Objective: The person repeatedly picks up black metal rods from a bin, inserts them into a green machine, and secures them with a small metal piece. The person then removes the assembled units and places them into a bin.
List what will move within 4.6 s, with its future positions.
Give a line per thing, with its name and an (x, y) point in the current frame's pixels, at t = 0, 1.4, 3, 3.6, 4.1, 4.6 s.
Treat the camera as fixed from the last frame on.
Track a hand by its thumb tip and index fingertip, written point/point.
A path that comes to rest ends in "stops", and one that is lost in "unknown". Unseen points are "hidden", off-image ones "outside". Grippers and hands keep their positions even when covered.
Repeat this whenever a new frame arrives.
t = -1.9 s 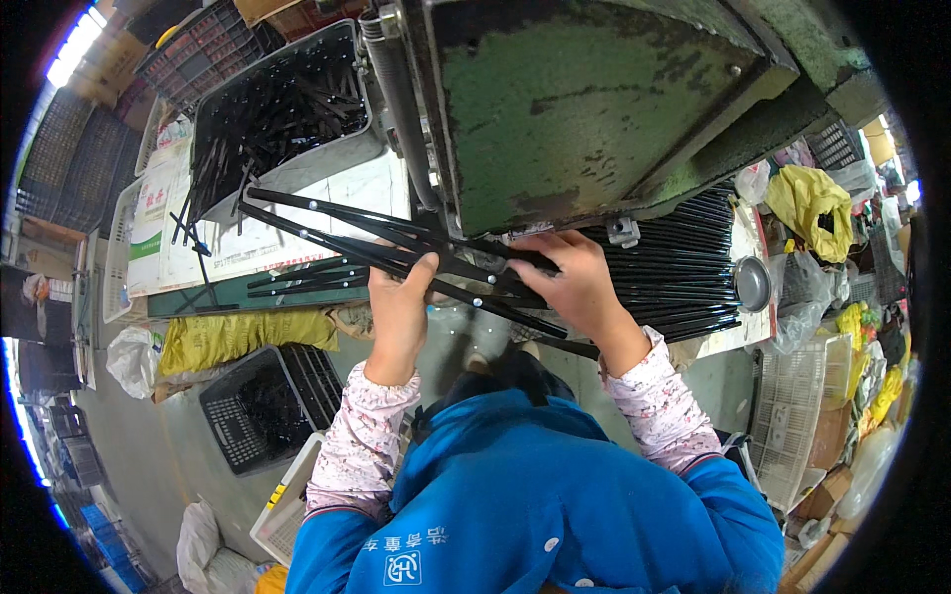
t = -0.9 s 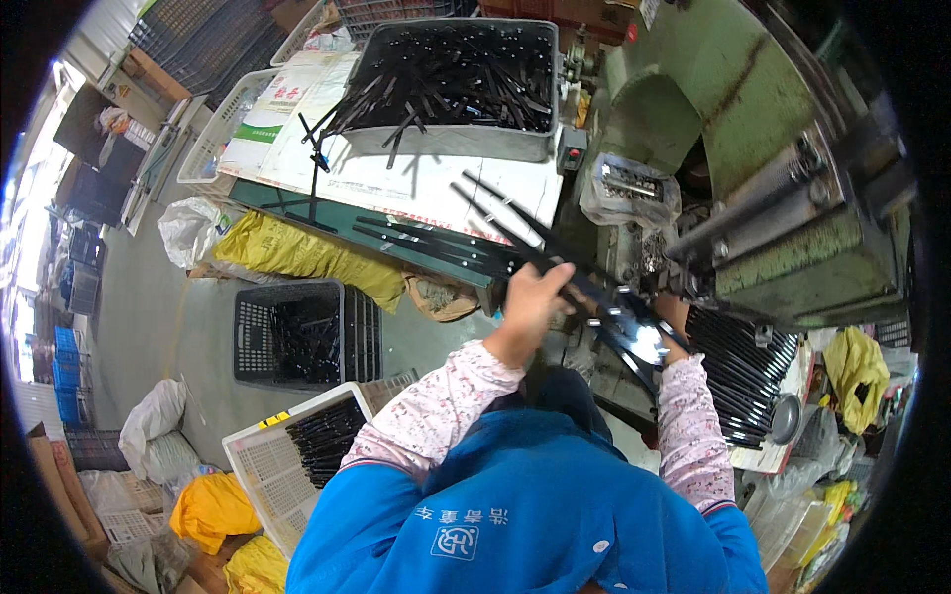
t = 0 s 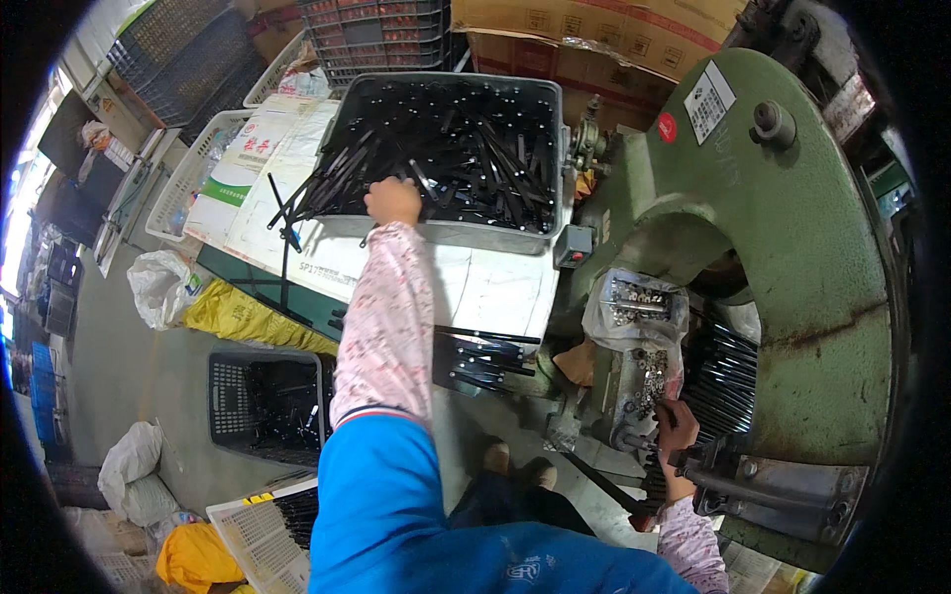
black crossed metal strip linkage: hidden (627, 437) (624, 482) (598, 446) (607, 450) (612, 447)
black metal rod: hidden hidden (712, 470) (672, 447) (664, 453) (665, 460)
left hand: (406, 182)/(393, 186) (621, 401)/(616, 407) (611, 445)/(605, 431) (620, 496)/(612, 488) (646, 480)/(650, 476) (651, 474)/(658, 477)
right hand: (661, 410)/(663, 402) (648, 482)/(651, 475) (650, 469)/(655, 455) (656, 450)/(665, 436) (658, 460)/(667, 449) (655, 465)/(669, 456)

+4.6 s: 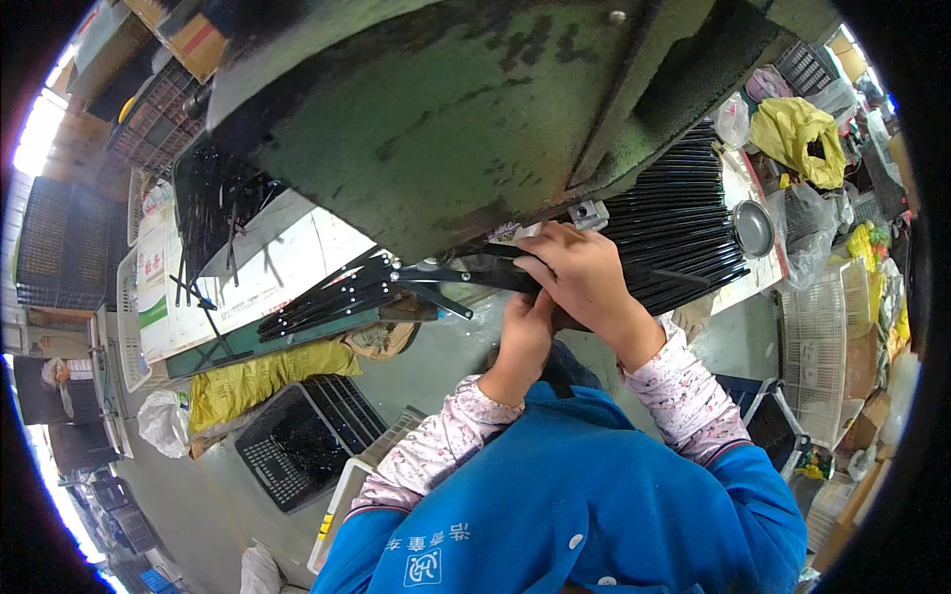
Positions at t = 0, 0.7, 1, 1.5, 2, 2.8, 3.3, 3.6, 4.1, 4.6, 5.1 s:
black crossed metal strip linkage: (473, 276) (363, 286) (370, 277) (375, 282) (371, 280) (380, 280) (382, 270) (406, 277) (420, 265) (397, 269) (397, 269)
black metal rod: (535, 255) (406, 275) (405, 260) (409, 264) (400, 246) (410, 256) hidden hidden hidden hidden hidden
black metal rod: hidden hidden hidden hidden hidden hidden hidden hidden hidden (623, 237) (425, 297)
left hand: (550, 281)/(568, 280) (373, 287)/(386, 277) (378, 270)/(393, 264) (383, 275)/(392, 268) (384, 272)/(394, 271) (434, 275)/(437, 266) (435, 263)/(440, 251) (434, 265)/(429, 250) (419, 272)/(419, 257) (505, 305)/(501, 296) (426, 311)/(433, 309)
right hand: (528, 267)/(533, 249) (521, 221)/(510, 200) (528, 219)/(520, 200) (483, 253)/(476, 231) (504, 245)/(507, 220) (529, 222)/(520, 208) (524, 231)/(516, 214) (498, 257)/(489, 243) (515, 269)/(499, 251) (525, 274)/(523, 262) (534, 254)/(534, 228)

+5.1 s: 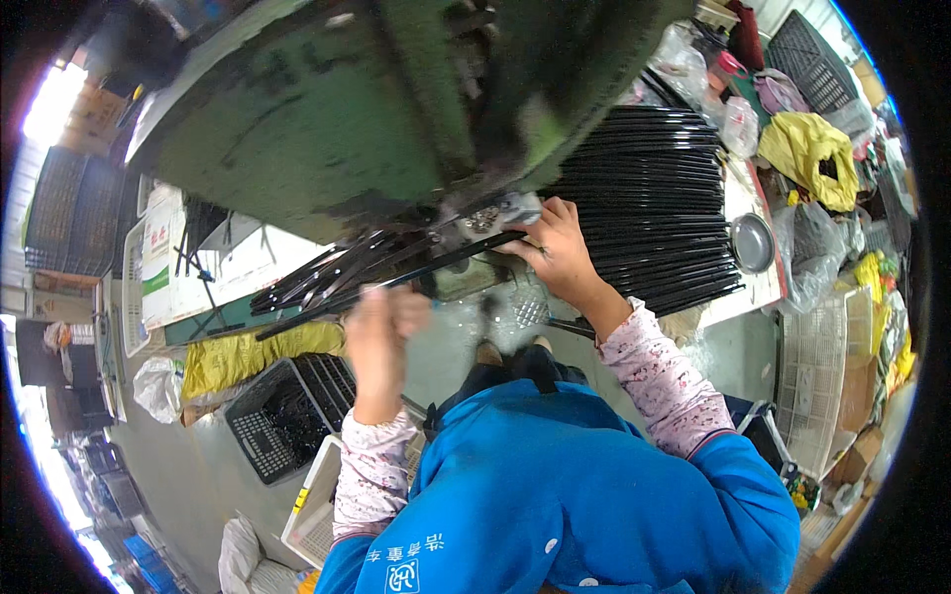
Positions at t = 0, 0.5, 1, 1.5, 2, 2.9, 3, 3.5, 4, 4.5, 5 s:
black crossed metal strip linkage: (371, 260) (372, 270) (369, 327) (338, 249) (409, 286) (371, 268) (373, 267) (374, 263) (343, 278) (301, 255) (260, 255)
black metal rod: (394, 282) (372, 276) hidden hidden hidden hidden hidden hidden hidden hidden hidden
left hand: (391, 295)/(401, 294) (407, 260)/(398, 241) (381, 306)/(410, 315) (362, 249)/(363, 222) (380, 214)/(380, 197) (397, 265)/(383, 252) (395, 260)/(382, 250) (407, 239)/(418, 240) (364, 255)/(378, 263) (331, 233)/(333, 248) (332, 131)/(336, 125)
right hand: (508, 249)/(510, 222) (474, 227)/(475, 200) (509, 209)/(508, 194) (511, 204)/(510, 191) (507, 233)/(497, 215) (477, 255)/(475, 233) (479, 253)/(476, 233) (517, 208)/(510, 197) (525, 199)/(520, 183) (530, 204)/(532, 196) (521, 213)/(518, 206)

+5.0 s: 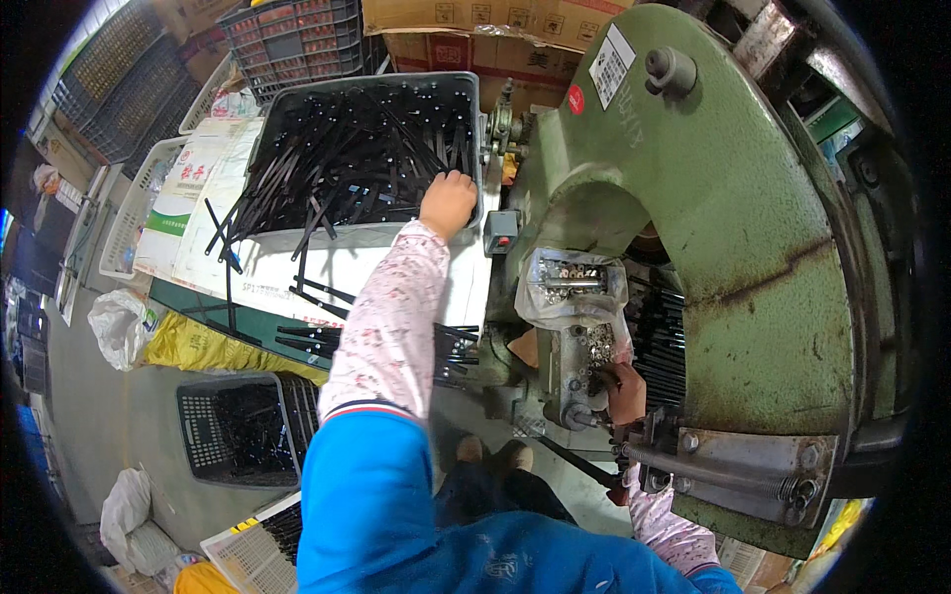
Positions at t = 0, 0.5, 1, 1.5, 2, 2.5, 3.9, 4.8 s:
black crossed metal strip linkage: hidden hidden hidden (425, 396) (516, 433) (558, 443) (570, 475) (536, 450)
black metal rod: hidden hidden hidden hidden hidden hidden (676, 407) (623, 415)
left hand: (463, 198)/(467, 192) (469, 193)/(469, 193) (453, 174)/(456, 171) (385, 352)/(395, 325) (485, 382)/(480, 370) (548, 375)/(543, 370) (570, 440)/(562, 424) (553, 466)/(548, 477)
right hand: (607, 375)/(606, 367) (603, 379)/(601, 373) (611, 398)/(609, 390) (543, 470)/(542, 463) (539, 502)/(542, 497) (618, 442)/(619, 431) (606, 410)/(614, 391) (611, 422)/(611, 409)

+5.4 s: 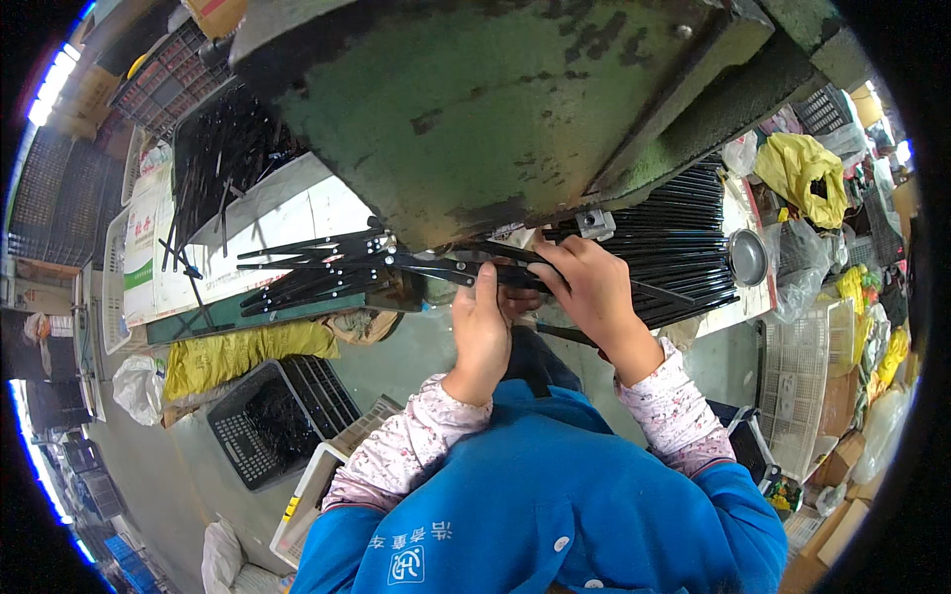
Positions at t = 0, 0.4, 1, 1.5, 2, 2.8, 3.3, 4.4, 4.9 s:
black crossed metal strip linkage: (473, 270) (448, 280) (372, 270) (365, 279) (370, 277) (376, 276) (360, 254) (406, 262) (406, 262)
black metal rod: (535, 258) (486, 267) (403, 264) (390, 260) (396, 253) (402, 254) hidden hidden hidden
black metal rod: hidden hidden hidden hidden hidden hidden hidden (593, 279) (400, 290)
left hand: (491, 265)/(510, 263) (481, 278)/(493, 281) (362, 266)/(379, 257) (369, 270)/(384, 266) (369, 271)/(385, 261) (398, 276)/(405, 268) (430, 243)/(424, 231) (501, 312)/(497, 295) (380, 301)/(377, 280)
right hand: (539, 267)/(540, 246) (523, 264)/(514, 239) (537, 218)/(533, 200) (504, 253)/(476, 233) (528, 239)/(513, 220) (529, 229)/(524, 218) (525, 220)/(526, 219) (490, 317)/(486, 303) (517, 265)/(524, 239)

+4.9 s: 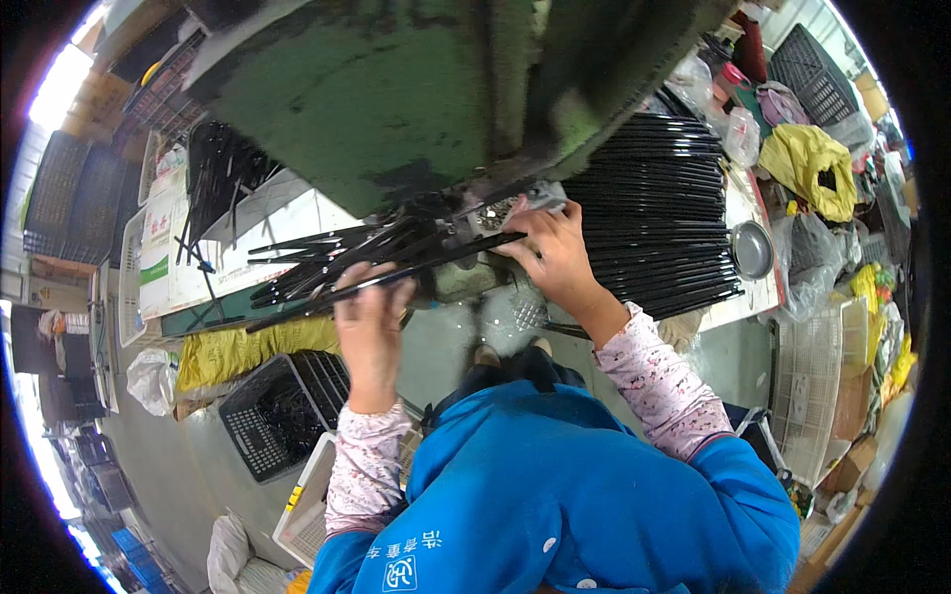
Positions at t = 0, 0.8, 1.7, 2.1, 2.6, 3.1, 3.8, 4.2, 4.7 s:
black crossed metal strip linkage: (389, 245) (354, 270) (365, 334) (358, 256) (438, 272) (387, 244) (395, 243) (413, 234) (367, 273)
black metal rod: (389, 276) (352, 274) hidden hidden hidden hidden hidden hidden hidden
left hand: (369, 286)/(368, 268) (357, 252)/(366, 262) (399, 321)/(415, 318) (375, 238)/(382, 231) (411, 199)/(413, 191) (401, 242)/(389, 226) (408, 237)/(397, 222) (425, 221)/(425, 217) (376, 259)/(376, 261)
right hand: (504, 254)/(510, 228) (484, 231)/(489, 203) (507, 217)/(507, 205) (514, 204)/(511, 191) (518, 221)/(512, 200) (465, 269)/(469, 237) (477, 247)/(481, 230) (532, 219)/(525, 196) (523, 197)/(521, 185)

